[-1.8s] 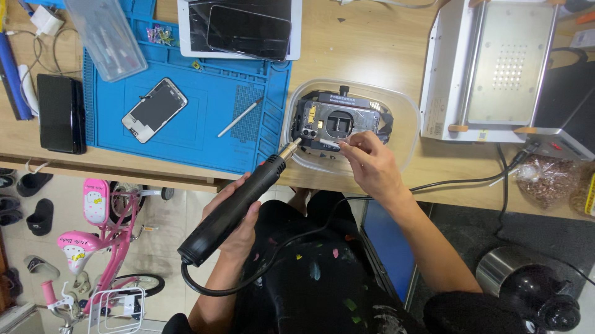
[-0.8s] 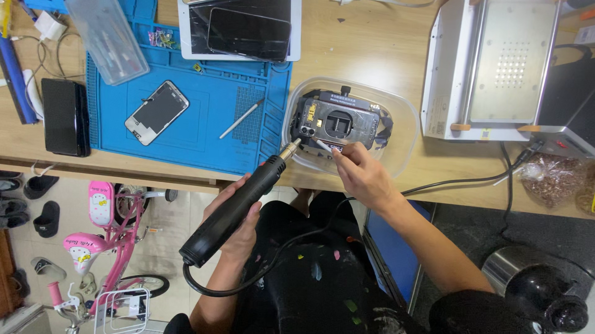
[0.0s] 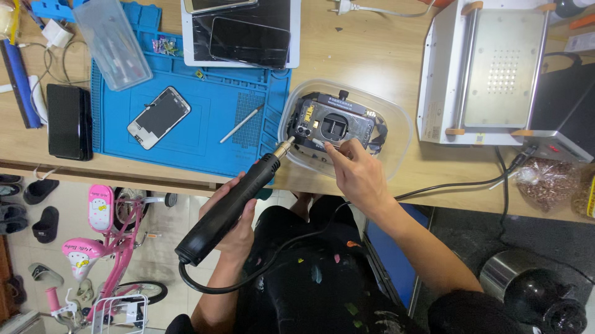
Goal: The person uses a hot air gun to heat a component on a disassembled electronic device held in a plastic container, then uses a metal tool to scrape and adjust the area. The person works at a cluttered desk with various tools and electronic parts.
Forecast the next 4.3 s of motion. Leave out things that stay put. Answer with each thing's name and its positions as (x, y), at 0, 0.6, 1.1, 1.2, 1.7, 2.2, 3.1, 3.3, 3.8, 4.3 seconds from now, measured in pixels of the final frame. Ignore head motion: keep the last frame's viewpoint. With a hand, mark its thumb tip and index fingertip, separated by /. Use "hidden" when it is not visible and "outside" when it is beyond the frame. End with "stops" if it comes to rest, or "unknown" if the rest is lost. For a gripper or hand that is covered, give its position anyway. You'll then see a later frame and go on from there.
black hot air gun: (231, 206) (230, 205) (232, 203) (232, 202) (232, 202) (230, 202) (238, 220) (243, 224) (241, 232) (239, 231)
silver metal scraping knife: (324, 147) (320, 144) (318, 144) (321, 147) (320, 142) (320, 138) (355, 163) (342, 171) (338, 169) (335, 169)
clear plastic container: (346, 130) (344, 129) (342, 131) (342, 131) (343, 129) (343, 126) (354, 142) (357, 141) (346, 142) (346, 142)
phone body clamped in black jig: (335, 126) (333, 124) (331, 125) (331, 125) (332, 124) (332, 120) (341, 145) (344, 144) (333, 142) (333, 142)
left hand: (253, 198)/(227, 187) (253, 196)/(227, 185) (255, 195)/(229, 182) (255, 194)/(228, 182) (254, 194)/(227, 184) (253, 194)/(225, 184) (263, 217)/(239, 197) (270, 221)/(246, 200) (266, 227)/(242, 208) (264, 226)/(240, 208)
right hand: (334, 158)/(325, 143) (334, 166)/(321, 140) (332, 165)/(322, 141) (330, 160)/(327, 147) (332, 156)/(322, 141) (331, 154)/(322, 136) (365, 168)/(354, 159) (353, 174)/(343, 169) (349, 171)/(339, 167) (348, 172)/(337, 167)

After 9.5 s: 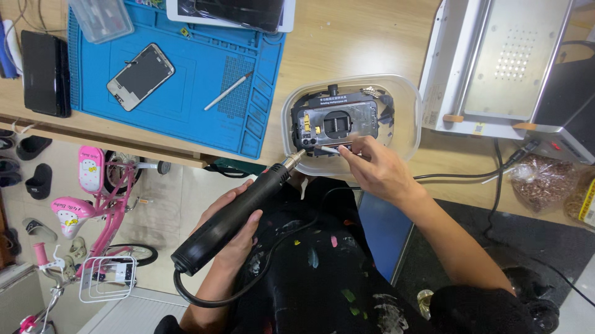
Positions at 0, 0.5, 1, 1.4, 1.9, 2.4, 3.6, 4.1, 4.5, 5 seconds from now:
black hot air gun: (233, 216) (236, 216) (233, 215) (231, 217) (235, 210) (235, 198) (262, 239) outside outside (591, 137)
silver metal scraping knife: (336, 151) (332, 145) (336, 150) (329, 150) (332, 145) (330, 144) (403, 160) (543, 244) (540, 168) (537, 171)
left hand: (260, 212)/(234, 193) (262, 210)/(235, 191) (260, 211)/(235, 191) (259, 209)/(233, 191) (261, 203)/(235, 184) (259, 188)/(233, 173) (285, 221)/(254, 203) (555, 221)/outside (560, 164)/outside (392, 227)/(407, 216)
right hand: (352, 159)/(339, 147) (354, 159)/(335, 142) (343, 158)/(343, 152) (334, 159)/(335, 156) (337, 153)/(337, 145) (336, 153)/(335, 144) (409, 170)/(401, 169) (503, 225)/(511, 223) (518, 158)/(536, 158) (518, 160)/(552, 167)

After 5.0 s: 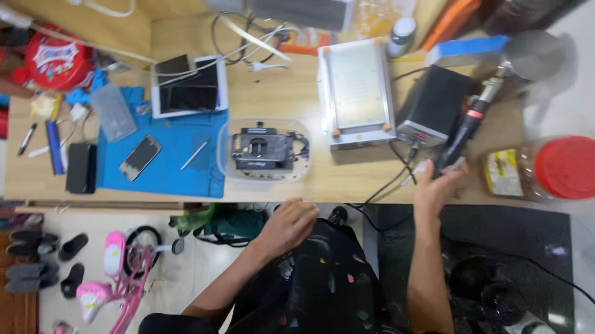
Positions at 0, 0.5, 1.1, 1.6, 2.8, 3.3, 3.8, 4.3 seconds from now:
black hot air gun: (464, 130) (444, 121) stops
silver metal scraping knife: (446, 168) (393, 176) (422, 164) (402, 151) (398, 141) (408, 144) (409, 142) (377, 153)
left hand: (312, 223)/(317, 209) (198, 155)/(195, 149) (216, 150)/(213, 147) (218, 148)/(216, 146) (216, 153)/(214, 149) (213, 151)/(212, 148) (212, 151)/(210, 147) (208, 148)/(205, 146)
right hand: (428, 162)/(456, 161) (380, 163)/(383, 159) (414, 159)/(407, 156) (408, 139)/(405, 136) (421, 126)/(407, 135) (424, 133)/(412, 142) (398, 139)/(392, 144) (383, 154)/(385, 140)

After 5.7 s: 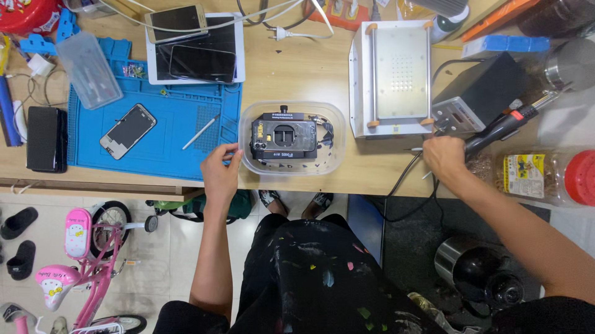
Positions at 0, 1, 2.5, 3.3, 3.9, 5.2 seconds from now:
silver metal scraping knife: (418, 149) (433, 150) (337, 172) (325, 149) (314, 149) (290, 171)
silver metal precision knife: (199, 134) (199, 134) (199, 134) (199, 134) (205, 136) (235, 124)
left hand: (242, 150)/(238, 145) (241, 152)/(237, 146) (215, 170)/(210, 160) (262, 124)/(261, 117) (210, 138)/(203, 137) (249, 131)/(242, 129)
right hand: (433, 148)/(436, 153) (447, 146)/(453, 146) (347, 183)/(338, 180) (320, 149)/(340, 133) (312, 147)/(331, 127) (292, 175)/(296, 170)

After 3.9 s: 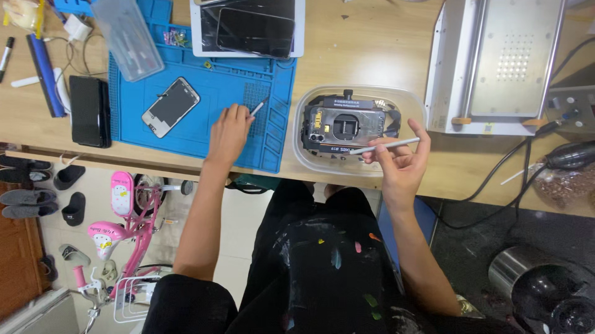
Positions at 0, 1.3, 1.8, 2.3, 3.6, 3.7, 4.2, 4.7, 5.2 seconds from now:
silver metal scraping knife: (383, 146) (351, 173) (349, 173) (349, 169) (345, 175) (345, 177) (345, 175) (346, 175) (376, 106)
silver metal precision knife: (249, 115) (291, 111) (272, 136) (271, 143) (277, 143) (278, 144) (275, 145) (273, 146) (276, 155)
clear plastic container: (359, 131) (359, 131) (359, 131) (359, 131) (359, 131) (359, 131) (359, 131) (359, 131) (345, 131)
left hand: (254, 117)/(246, 115) (305, 119)/(297, 116) (285, 139)/(279, 135) (288, 149)/(281, 144) (295, 145)/(286, 143) (296, 146)/(287, 143) (290, 147)/(286, 143) (289, 147)/(284, 141) (304, 159)/(285, 161)
right hand: (381, 145)/(409, 120) (352, 177)/(359, 172) (355, 181)/(357, 169) (358, 176)/(356, 165) (359, 187)/(351, 171) (357, 188)/(351, 173) (353, 183)/(354, 175) (355, 184)/(356, 174) (390, 95)/(384, 99)

